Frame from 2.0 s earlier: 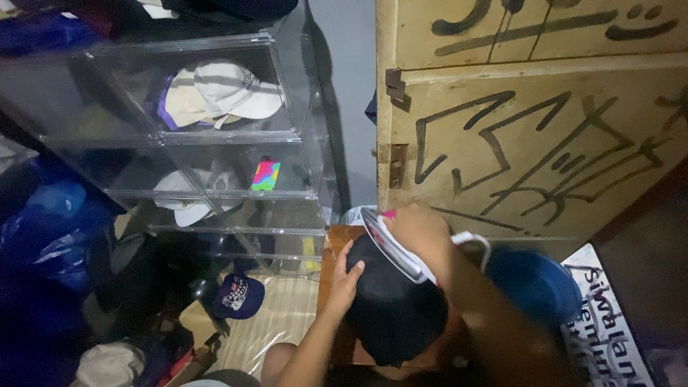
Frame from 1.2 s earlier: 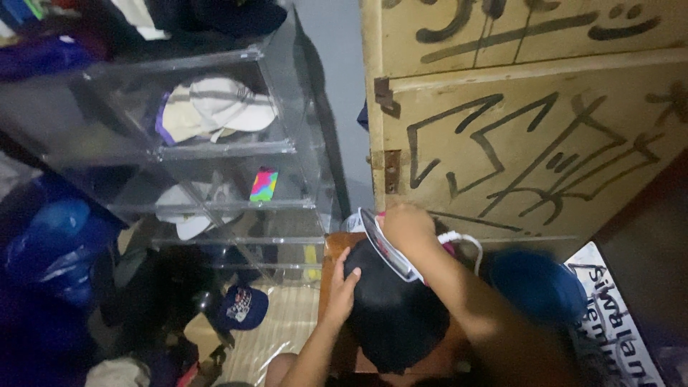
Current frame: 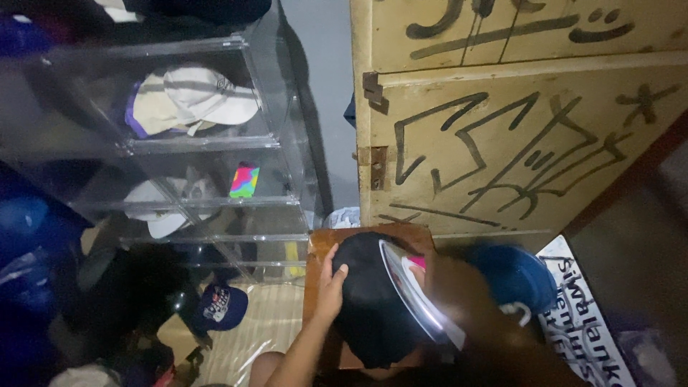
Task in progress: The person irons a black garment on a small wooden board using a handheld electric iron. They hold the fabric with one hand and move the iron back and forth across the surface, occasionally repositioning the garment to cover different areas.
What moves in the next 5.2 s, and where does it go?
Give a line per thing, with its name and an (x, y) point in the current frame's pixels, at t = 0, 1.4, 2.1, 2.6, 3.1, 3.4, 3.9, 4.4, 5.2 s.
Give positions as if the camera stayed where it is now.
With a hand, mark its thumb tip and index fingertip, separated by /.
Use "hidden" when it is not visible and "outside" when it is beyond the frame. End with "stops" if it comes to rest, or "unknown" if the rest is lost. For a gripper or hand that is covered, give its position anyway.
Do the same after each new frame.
white and pink electric iron: (419, 290) (390, 257) (363, 239) (382, 252) (386, 253) (402, 267) (410, 286) (388, 241) (380, 244)
right hand: (409, 266)/(428, 266) (376, 230)/(395, 230) (349, 218)/(371, 219) (365, 233)/(391, 235) (371, 234)/(387, 224) (393, 243)/(410, 241) (409, 269)/(422, 270) (381, 214)/(395, 213) (368, 219)/(382, 218)

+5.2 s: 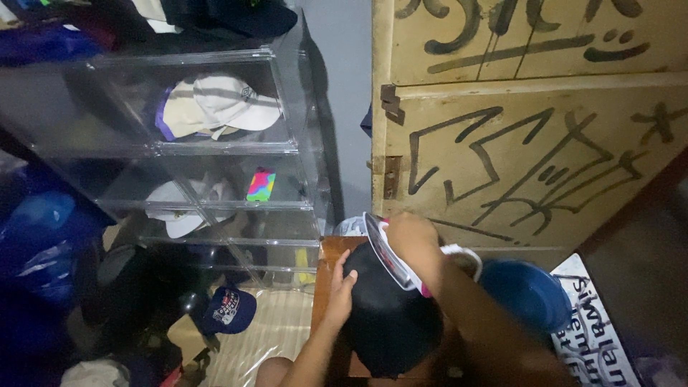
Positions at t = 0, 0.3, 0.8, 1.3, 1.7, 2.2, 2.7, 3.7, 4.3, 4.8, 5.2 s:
white and pink electric iron: (397, 254) (416, 290) (395, 252) (412, 280) (411, 279) (408, 267) (421, 306) (414, 286) (421, 302) (407, 252) (410, 291)
right hand: (385, 229)/(400, 229) (408, 267)/(421, 265) (385, 229)/(399, 228) (400, 254)/(414, 257) (401, 254)/(416, 250) (398, 242)/(412, 243) (415, 283)/(429, 284) (404, 260)/(418, 257) (413, 281)/(428, 279) (402, 222)/(412, 220) (411, 263)/(420, 265)

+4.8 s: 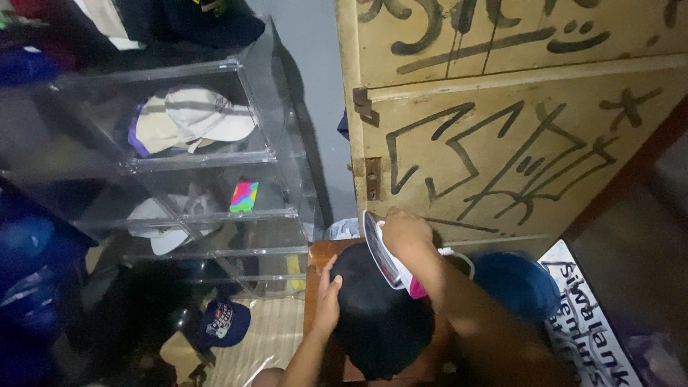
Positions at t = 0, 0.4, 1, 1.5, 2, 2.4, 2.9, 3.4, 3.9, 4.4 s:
white and pink electric iron: (391, 254) (396, 293) (392, 284) (385, 264) (400, 260) (459, 271) (437, 328) (400, 281) (388, 269) (400, 286)
black cap: (382, 313) (374, 314) (375, 315) (379, 314) (379, 314) (375, 313) (369, 319) (377, 309) (381, 309) (377, 303)
left hand: (339, 278)/(335, 257) (337, 281)/(334, 260) (336, 280)/(333, 259) (337, 279)/(334, 258) (337, 277)/(335, 256) (334, 304)/(316, 290) (324, 307)/(315, 290) (353, 294)/(336, 272) stops
right hand: (384, 225)/(394, 221) (394, 266)/(404, 267) (387, 259)/(399, 257) (378, 238)/(389, 236) (400, 243)/(401, 230) (469, 264)/(473, 255) (453, 311)/(445, 303) (410, 268)/(411, 258) (398, 244)/(394, 246) (415, 267)/(410, 269)

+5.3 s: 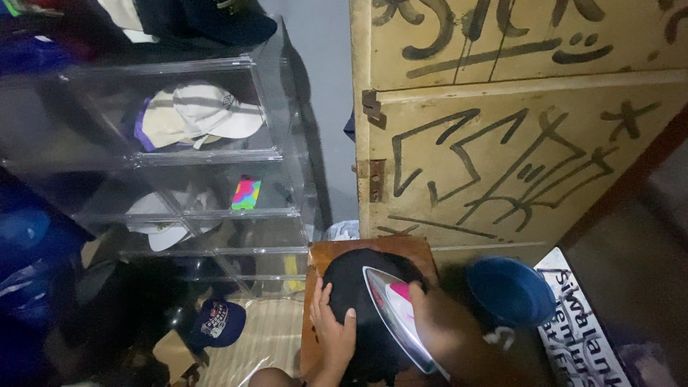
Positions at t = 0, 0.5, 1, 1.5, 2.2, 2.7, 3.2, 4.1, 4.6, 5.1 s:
white and pink electric iron: (402, 316) (388, 285) (393, 281) (416, 325) (377, 260) (398, 308) (383, 278) (393, 305) (385, 284) (378, 267)
black cap: (370, 316) (371, 319) (373, 319) (372, 316) (374, 317) (371, 317) (369, 316) (364, 303) (364, 300) (373, 316)
right hand: (413, 298)/(413, 299) (389, 263)/(397, 263) (382, 259)/(387, 249) (413, 308)/(423, 307) (369, 229)/(380, 236) (397, 289)/(408, 289) (377, 253)/(387, 254) (398, 296)/(409, 294) (381, 261)/(393, 258) (371, 239)/(381, 238)

